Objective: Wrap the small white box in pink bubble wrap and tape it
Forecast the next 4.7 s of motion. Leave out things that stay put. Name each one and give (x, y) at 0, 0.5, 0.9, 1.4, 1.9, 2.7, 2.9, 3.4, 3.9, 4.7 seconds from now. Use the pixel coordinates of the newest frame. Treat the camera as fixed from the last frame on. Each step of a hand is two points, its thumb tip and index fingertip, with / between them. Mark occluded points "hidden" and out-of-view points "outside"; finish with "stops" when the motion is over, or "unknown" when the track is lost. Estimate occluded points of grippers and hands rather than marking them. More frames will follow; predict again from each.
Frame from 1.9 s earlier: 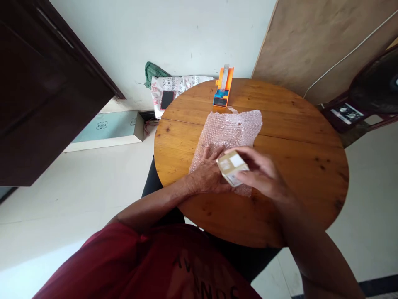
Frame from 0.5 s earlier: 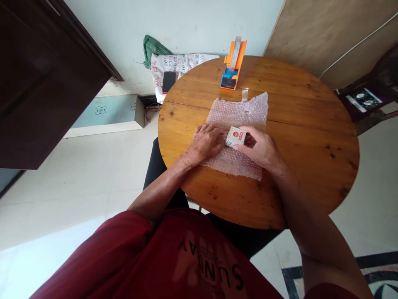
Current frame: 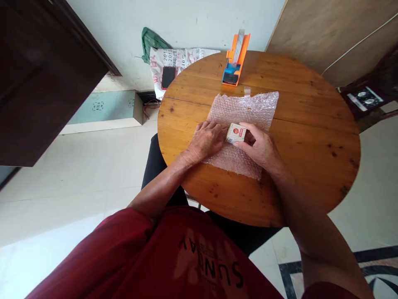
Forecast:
pink bubble wrap sheet: (239, 133) (239, 133) (239, 133) (239, 133) (241, 124) (240, 120) (242, 121) (246, 126) stops
left hand: (221, 140)/(226, 129) (219, 145)/(226, 131) (217, 163)/(227, 154) (208, 167)/(220, 160) (225, 147)/(225, 147) (230, 130)/(228, 130) (230, 131)/(228, 131) (228, 133)/(226, 132) (234, 134)/(233, 129) (232, 134)/(229, 134)
right hand: (236, 143)/(237, 125) (237, 146)/(238, 123) (235, 142)/(237, 126) (237, 143)/(238, 125) (242, 136)/(238, 125) (245, 137)/(244, 138) (246, 135)/(247, 138) (243, 137)/(247, 140) (242, 137)/(247, 141) (243, 137)/(244, 139)

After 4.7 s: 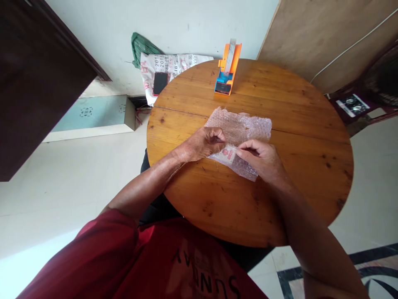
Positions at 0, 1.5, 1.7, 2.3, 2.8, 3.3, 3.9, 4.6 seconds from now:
pink bubble wrap sheet: (239, 141) (231, 138) (227, 139) (225, 139) (227, 137) (236, 135) (233, 135) (232, 137)
left hand: (225, 148)/(222, 148) (215, 143)/(215, 140) (205, 143)/(207, 143) (207, 145)/(200, 143) (208, 148)/(208, 148) (216, 144)/(217, 144) (221, 148)/(224, 148) (230, 148)/(230, 153)
right hand: (236, 150)/(238, 153) (231, 157)/(226, 154) (229, 158)/(226, 154) (228, 159)/(225, 148) (228, 159)/(219, 150) (231, 157)/(219, 149) (231, 158)/(218, 150) (229, 161)/(227, 143)

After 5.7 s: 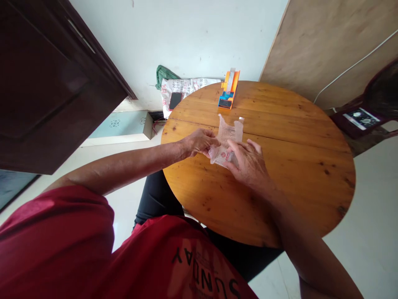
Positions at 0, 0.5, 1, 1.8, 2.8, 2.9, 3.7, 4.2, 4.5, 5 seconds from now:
pink bubble wrap sheet: (226, 143) (230, 140) (230, 142) (238, 146) (237, 147) (238, 147) (235, 148) (237, 148) (235, 147) (235, 145)
left hand: (219, 146)/(216, 143) (229, 150)/(226, 152) (230, 151)/(227, 156) (226, 154)/(226, 157) (226, 155)/(228, 157) (227, 155)/(228, 157) (229, 156)/(229, 157) stops
right hand: (227, 160)/(225, 142) (226, 160)/(227, 138) (226, 160)/(228, 139) (241, 152)/(241, 143) (246, 150)/(246, 146) (248, 149)/(249, 147) (237, 151)/(240, 153) (242, 160)/(247, 168) (240, 160)/(247, 167) (237, 154)/(243, 156)

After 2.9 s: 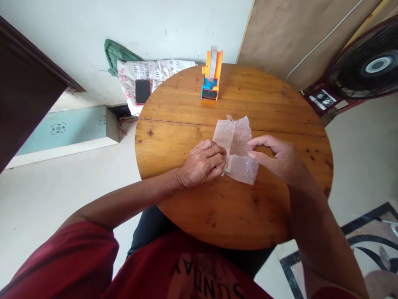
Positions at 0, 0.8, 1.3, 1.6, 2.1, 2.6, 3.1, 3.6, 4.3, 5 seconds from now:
pink bubble wrap sheet: (236, 149) (232, 151) (234, 150) (231, 149) (232, 148) (229, 145) stops
left hand: (225, 162)/(225, 163) (228, 163)/(226, 161) (228, 162)/(226, 162) (228, 163)/(225, 163) (230, 164)/(225, 163) (219, 163)/(229, 164) (219, 164)/(227, 152) (228, 165)/(226, 150) (220, 163)/(220, 160) (219, 163)/(223, 163)
right hand: (249, 152)/(249, 148) (235, 155)/(236, 154) (241, 163)/(246, 170) (238, 163)/(247, 170) (236, 158)/(242, 158) (228, 156)/(234, 139) (231, 165)/(235, 140) (233, 175)/(230, 140) (236, 163)/(231, 145) (233, 147)/(225, 143)

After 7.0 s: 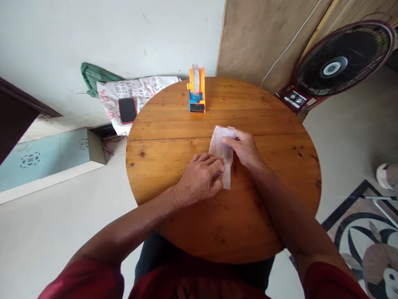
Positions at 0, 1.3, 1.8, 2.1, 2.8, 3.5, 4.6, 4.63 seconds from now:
pink bubble wrap sheet: (223, 154) (225, 165) (223, 175) (220, 177) (217, 185) (222, 176) (217, 164) (216, 165)
left hand: (217, 177)/(223, 174) (216, 173)/(217, 166) (217, 173)/(215, 151) (219, 173)/(217, 166) (207, 187)/(219, 171) (219, 178)/(216, 169) (218, 162)/(217, 154) (218, 162)/(217, 155)
right hand: (222, 139)/(223, 138) (225, 166)/(228, 167) (224, 182)/(224, 181) (224, 185)/(221, 186) (224, 189)/(213, 182) (227, 182)/(219, 171) (218, 176)/(218, 159) (217, 176)/(217, 159)

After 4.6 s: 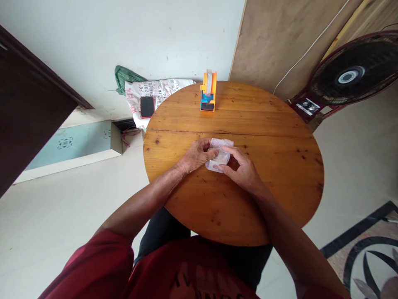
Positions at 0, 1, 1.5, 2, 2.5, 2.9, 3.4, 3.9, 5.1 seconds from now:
pink bubble wrap sheet: (220, 155) (219, 156) (218, 156) (222, 156) (220, 158) (221, 159) (222, 162) (223, 163) (221, 155)
left hand: (222, 153)/(222, 147) (222, 149)/(219, 151) (220, 148)/(215, 151) (227, 161)/(224, 150) (227, 161)/(227, 152) (227, 162)/(230, 155) (229, 165)/(232, 155) (231, 166)/(232, 157) (223, 148)/(226, 145)
right hand: (220, 165)/(221, 151) (220, 164)/(219, 154) (221, 161)/(230, 139) (226, 155)/(225, 147) (225, 156)/(223, 152) (227, 157)/(225, 154) (233, 158)/(234, 146) (237, 154)/(232, 156) (236, 164)/(237, 148)

